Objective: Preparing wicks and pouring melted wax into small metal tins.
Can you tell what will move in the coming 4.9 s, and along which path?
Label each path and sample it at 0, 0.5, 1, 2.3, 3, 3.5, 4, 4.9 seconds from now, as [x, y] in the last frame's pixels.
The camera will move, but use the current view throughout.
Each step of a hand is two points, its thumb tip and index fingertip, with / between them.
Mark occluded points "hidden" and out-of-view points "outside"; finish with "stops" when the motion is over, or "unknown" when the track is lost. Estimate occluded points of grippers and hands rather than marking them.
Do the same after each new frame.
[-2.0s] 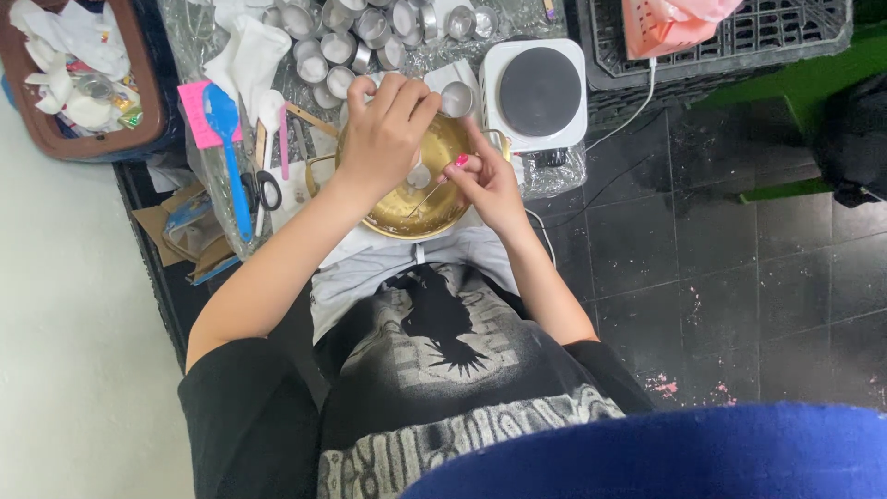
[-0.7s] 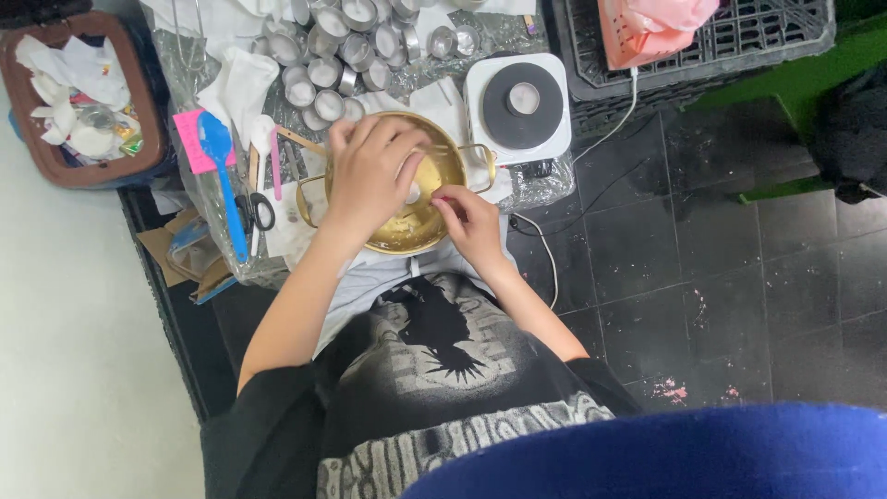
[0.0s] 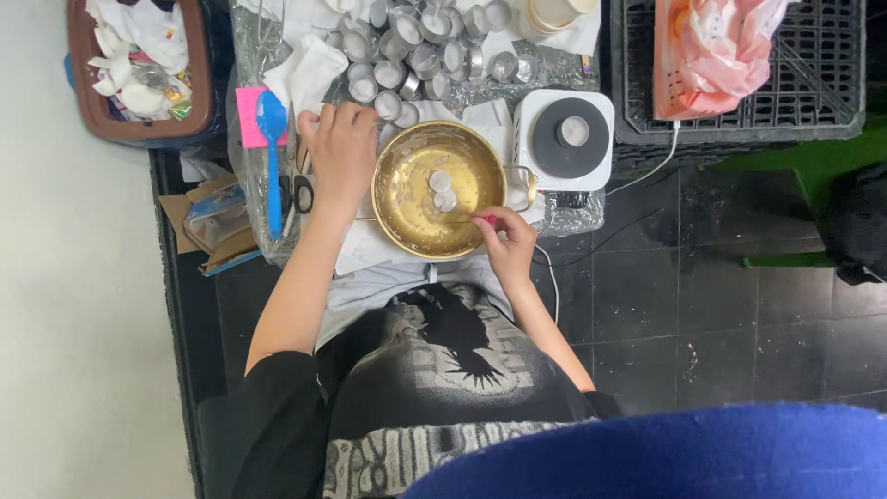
small metal tealight tin: [388, 104] [388, 104] [459, 105] [454, 140] [459, 145] [465, 145] [566, 151] [576, 138]
metal tweezers: [407, 147] [414, 129] [421, 111] [417, 143] [422, 148] [430, 149] [433, 156] [438, 170]
pink-handled needle tool: [480, 219] [483, 218] [492, 208] [470, 187] [484, 183] [477, 188] [476, 221] [493, 220]
left hand: [373, 129]/[374, 119] [370, 124]/[375, 111] [420, 117]/[423, 110] [417, 150]/[420, 139] [419, 153]/[422, 142] [427, 154]/[430, 145] [547, 146]/[554, 139] [439, 174]/[443, 161]
right hand: [476, 218]/[480, 214] [480, 216]/[483, 212] [487, 207]/[488, 191] [463, 182]/[465, 176] [478, 175]/[479, 137] [482, 179]/[470, 171] [479, 221]/[471, 215] [488, 218]/[485, 205]

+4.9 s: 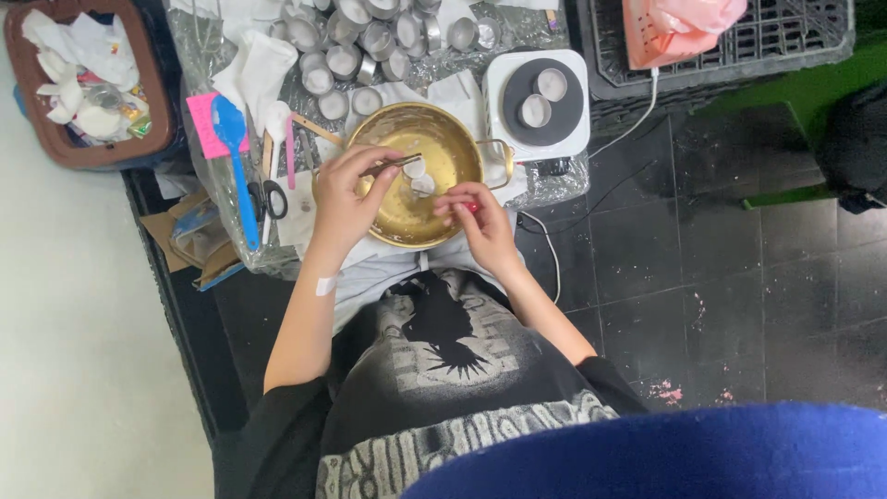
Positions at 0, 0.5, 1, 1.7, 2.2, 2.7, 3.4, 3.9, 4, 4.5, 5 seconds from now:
metal tweezers: [392, 164] [383, 181] [390, 192] [377, 195] [381, 196] [388, 201] [390, 204] [369, 189] [367, 189] [371, 190] [380, 193]
pink-handled needle tool: [462, 207] [445, 172] [432, 175] [445, 166] [435, 171] [432, 171] [463, 174] [460, 171] [472, 180] [462, 203] [557, 173]
left hand: [394, 168]/[396, 154] [392, 187]/[390, 176] [399, 198]/[396, 186] [381, 198]/[375, 188] [386, 201]/[380, 190] [393, 203]/[389, 194] [388, 213]/[391, 207] [365, 200]/[366, 184] [361, 200]/[362, 183] [365, 202]/[368, 186] [369, 206]/[374, 189]
right hand: [457, 204]/[451, 192] [435, 182]/[439, 184] [422, 190]/[423, 182] [432, 182]/[431, 174] [425, 187]/[418, 179] [420, 193]/[417, 180] [445, 181]/[446, 178] [456, 185]/[456, 172] [471, 179]/[466, 174] [459, 206]/[454, 193] [549, 169]/[542, 159]

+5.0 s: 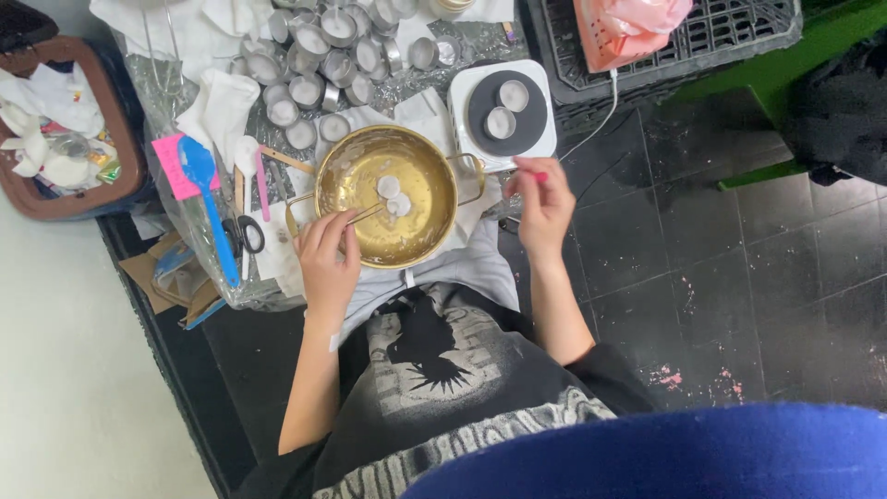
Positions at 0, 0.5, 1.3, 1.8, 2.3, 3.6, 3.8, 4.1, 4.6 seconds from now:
metal tweezers: [360, 215] [377, 220] stops
pink-handled needle tool: [531, 175] [538, 133] [535, 130] [540, 128] [531, 125] [562, 107] [552, 105] [553, 96] [556, 97]
left hand: [351, 229]/[354, 212] [369, 231]/[373, 216] stops
right hand: [523, 172]/[514, 163] [539, 130]/[533, 127] [537, 124]/[533, 124] [543, 123]/[537, 122] [534, 120]/[528, 120] [564, 104]/[560, 98] [556, 101]/[552, 98] [555, 93]/[554, 90] [561, 94]/[558, 87]

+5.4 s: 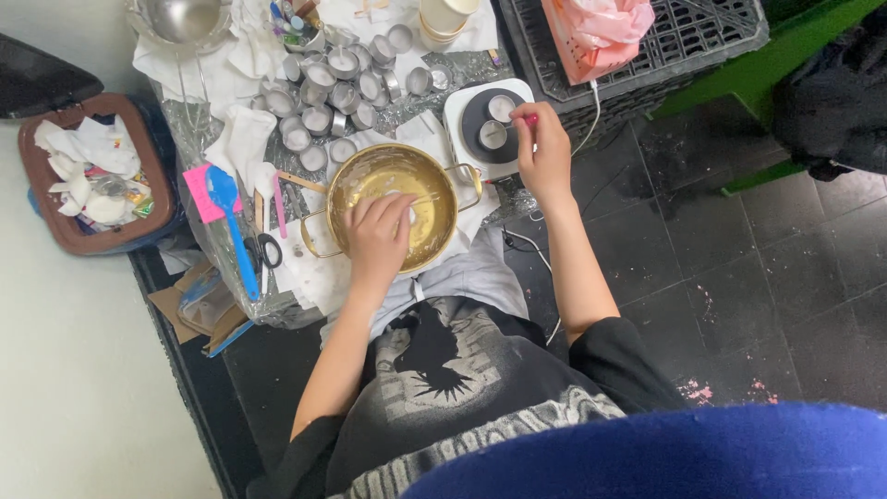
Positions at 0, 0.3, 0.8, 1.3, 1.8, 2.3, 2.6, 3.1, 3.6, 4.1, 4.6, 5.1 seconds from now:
metal tweezers: [414, 201] hidden hidden hidden hidden hidden hidden hidden [397, 183] [375, 208] [384, 210] [384, 211]
pink-handled needle tool: [521, 122] [525, 125] [524, 125] [526, 124] [528, 119] [536, 125] [542, 123] [529, 129] [543, 131] [539, 112] stops
left hand: [406, 211]/[412, 197] [456, 157]/[467, 138] [460, 154]/[472, 136] [470, 139]/[476, 127] [473, 132]/[479, 120] [474, 133]/[478, 124] [475, 134]/[479, 122] [474, 136]/[480, 123] [385, 193]/[396, 179] [365, 216]/[372, 206] [377, 218]/[384, 207] [376, 219]/[383, 208]
right hand: [520, 119]/[518, 114] [524, 122]/[522, 118] [523, 120]/[520, 117] [526, 118]/[521, 116] [528, 114]/[524, 112] [537, 118]/[532, 117] [544, 119]/[536, 115] [527, 127]/[523, 121] [541, 126]/[538, 120] [540, 108]/[541, 102] stops

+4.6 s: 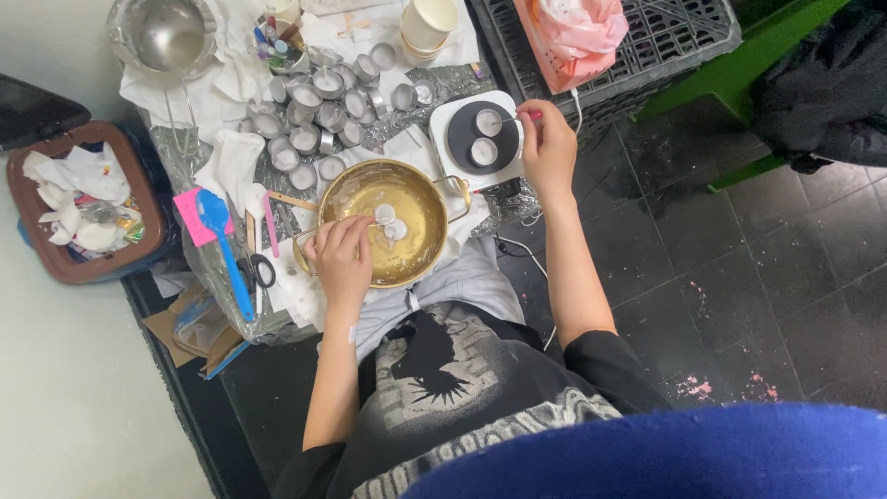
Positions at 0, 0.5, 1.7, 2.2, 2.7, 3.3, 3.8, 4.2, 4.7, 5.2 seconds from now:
pink-handled needle tool: [524, 118] [520, 113] [515, 151] [519, 151] [513, 144] [508, 130] [504, 139] [508, 150] [513, 138] [513, 153]
right hand: [523, 113]/[524, 108] [519, 109]/[518, 104] [513, 147]/[511, 143] [519, 146]/[516, 142] [512, 140]/[511, 136] [508, 127]/[506, 124] [502, 136]/[500, 132] [508, 146]/[505, 143] [512, 134]/[509, 129] [511, 147]/[508, 143]

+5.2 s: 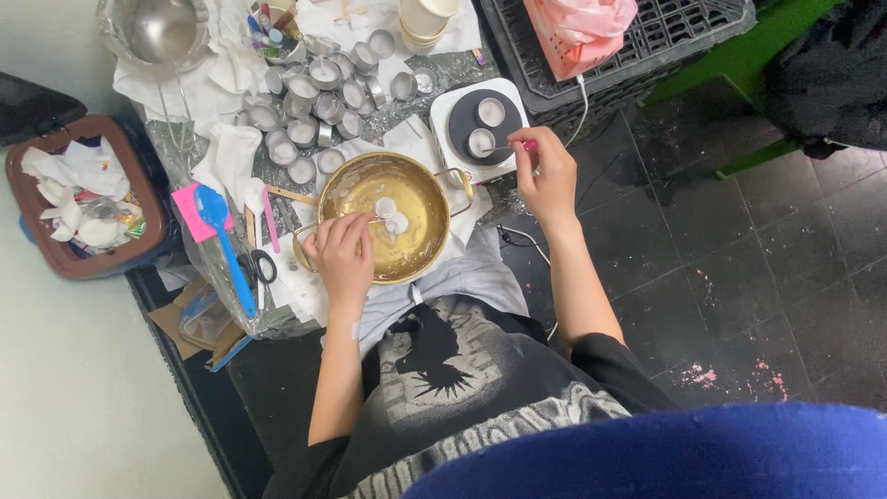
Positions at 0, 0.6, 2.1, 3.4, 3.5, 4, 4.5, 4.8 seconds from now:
pink-handled needle tool: [518, 147] [516, 131] [525, 135] [520, 111] [517, 108] [529, 113] stops
right hand: [517, 140]/[514, 136] [514, 129]/[512, 125] [524, 130]/[521, 125] [521, 109]/[520, 103] [517, 106]/[516, 101] [528, 106]/[529, 102] [522, 110]/[521, 105] [529, 107]/[528, 101]

